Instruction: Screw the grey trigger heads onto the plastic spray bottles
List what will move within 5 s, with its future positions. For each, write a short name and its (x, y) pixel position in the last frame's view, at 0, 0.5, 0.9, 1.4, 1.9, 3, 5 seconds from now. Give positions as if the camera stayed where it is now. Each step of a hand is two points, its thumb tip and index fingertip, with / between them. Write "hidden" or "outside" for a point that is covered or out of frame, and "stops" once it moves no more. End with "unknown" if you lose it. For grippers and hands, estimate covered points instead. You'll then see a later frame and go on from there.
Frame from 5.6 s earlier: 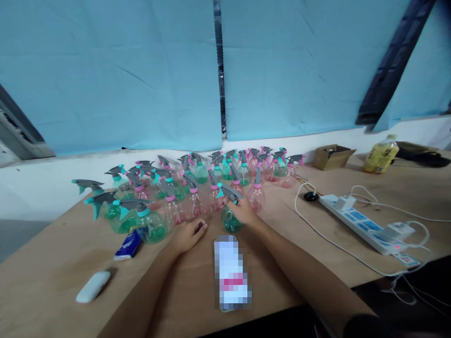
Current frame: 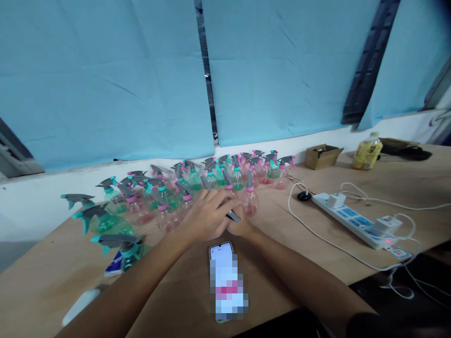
green spray bottle with grey trigger: (227, 217) (226, 212) (227, 216) (224, 219) (223, 218) (222, 218) (157, 238)
left hand: (223, 215)/(239, 204) (197, 205)/(200, 206) (208, 216)/(210, 220) (210, 217)/(212, 222) (210, 219)/(212, 223) (210, 224)/(210, 231) unknown
right hand: (220, 216)/(217, 212) (222, 207)/(215, 204) (221, 203)/(211, 202) (215, 208)/(208, 207) (215, 207)/(208, 207) (214, 207)/(207, 204) (143, 226)/(155, 226)

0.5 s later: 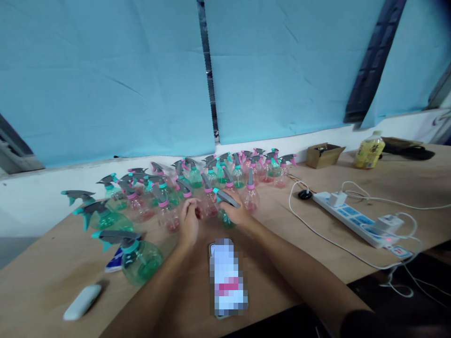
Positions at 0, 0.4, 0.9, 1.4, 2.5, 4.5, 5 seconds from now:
green spray bottle with grey trigger: (226, 210) (227, 214) (224, 216) (223, 216) (222, 216) (157, 235) (158, 234)
left hand: (197, 202)/(200, 203) (208, 214)/(210, 217) (210, 215)/(212, 220) (210, 217)/(212, 221) (210, 222)/(210, 229) unknown
right hand: (222, 205)/(215, 202) (221, 201)/(211, 200) (215, 205)/(208, 205) (215, 205)/(209, 204) (214, 205)/(207, 202) (143, 223)/(155, 223) (149, 201)/(145, 201)

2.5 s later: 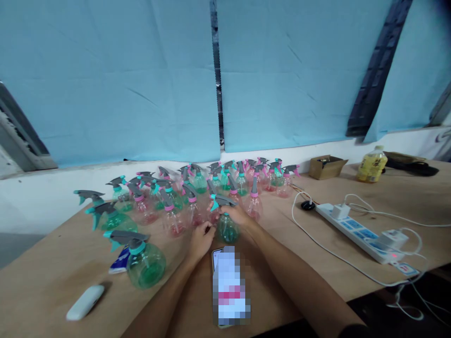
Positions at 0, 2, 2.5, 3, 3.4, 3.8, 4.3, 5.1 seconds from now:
green spray bottle with grey trigger: (227, 222) (160, 237) stops
pink spray bottle with grey trigger: (173, 218) hidden hidden (171, 212) (175, 200) (200, 203) (218, 217) (220, 223)
right hand: (220, 210)/(213, 207) (152, 224)/(163, 225) (159, 202)/(154, 203) (169, 195)/(160, 197) (180, 187)/(169, 183) (203, 180)/(197, 177) (222, 197)/(225, 192) (211, 208)/(207, 199)

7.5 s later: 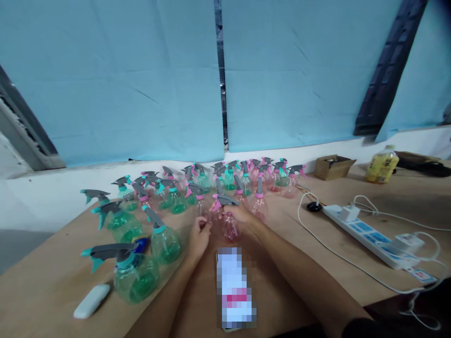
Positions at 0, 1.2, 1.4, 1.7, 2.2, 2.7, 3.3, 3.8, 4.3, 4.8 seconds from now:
pink spray bottle with grey trigger: (230, 221) (203, 232) (202, 235) (200, 233) (195, 225) (193, 221) (189, 220) stops
pink spray bottle with grey trigger: (201, 207) (201, 207) (201, 207) (199, 198) (208, 177) (230, 207) (226, 224) (230, 224) (234, 219) (238, 218)
left hand: (210, 222)/(207, 222) (210, 241)/(195, 225) (209, 246)/(197, 232) (205, 248)/(210, 235) (206, 245)/(205, 221) (209, 242)/(202, 218) (207, 243)/(199, 220) (213, 240)/(214, 240) (215, 226)/(220, 223) (221, 217)/(226, 214)
right hand: (224, 211)/(215, 208) (205, 192)/(200, 194) (196, 186)/(194, 179) (195, 194)/(191, 187) (205, 162)/(202, 154) (222, 193)/(217, 183) (215, 214)/(215, 207) (221, 216)/(211, 211) (227, 211)/(216, 208) (227, 211)/(217, 209)

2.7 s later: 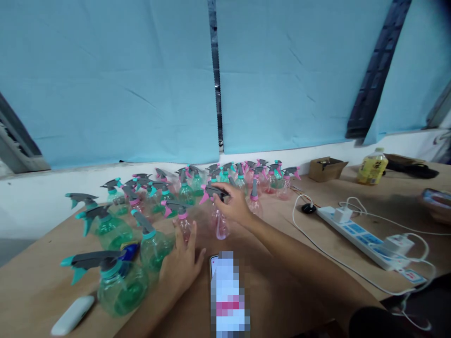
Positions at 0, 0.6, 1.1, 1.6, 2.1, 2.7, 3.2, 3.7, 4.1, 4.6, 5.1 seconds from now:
pink spray bottle with grey trigger: (221, 215) (218, 231) (222, 231) (227, 226) (229, 225) (228, 225) (225, 226) (224, 225) (224, 225) (222, 218) (212, 215)
left hand: (203, 248)/(196, 223) (201, 249)/(193, 225) (207, 245)/(208, 246) (209, 230)/(214, 228) (216, 221)/(221, 217) (214, 228)/(216, 227) (210, 232)/(211, 231) (211, 234)/(212, 232) (210, 235)/(213, 233) (214, 234)/(212, 236) (219, 237)/(218, 236)
right hand: (215, 197)/(211, 186) (209, 219)/(209, 211) (215, 220)/(204, 215) (222, 216)/(210, 212) (221, 215)/(211, 213) (221, 215)/(214, 215) (219, 214)/(209, 212) (218, 215)/(211, 215) (218, 214)/(208, 213) (216, 208)/(212, 200) (211, 209)/(207, 203)

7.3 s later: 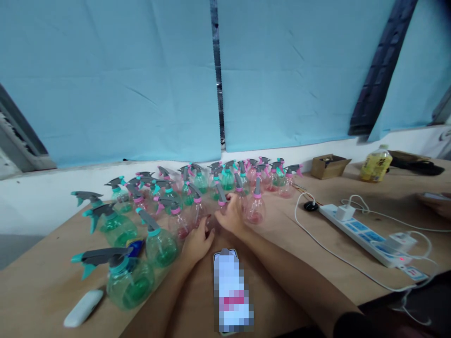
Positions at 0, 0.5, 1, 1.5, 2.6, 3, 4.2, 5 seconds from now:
pink spray bottle with grey trigger: (223, 209) (225, 215) (225, 225) (225, 226) (225, 225) (225, 224) (219, 207) (216, 203)
left hand: (213, 230)/(211, 217) (212, 230)/(211, 216) (211, 232)/(215, 226) (211, 232)/(214, 226) (212, 234)/(214, 233) (212, 233)/(214, 233) (220, 234)/(220, 228) (219, 233)/(217, 219)
right hand: (219, 210)/(223, 197) (220, 205)/(215, 196) (216, 215)/(208, 210) (219, 214)/(211, 208) (219, 214)/(212, 212) (218, 212)/(211, 210) (218, 206)/(221, 195) (214, 213)/(222, 192)

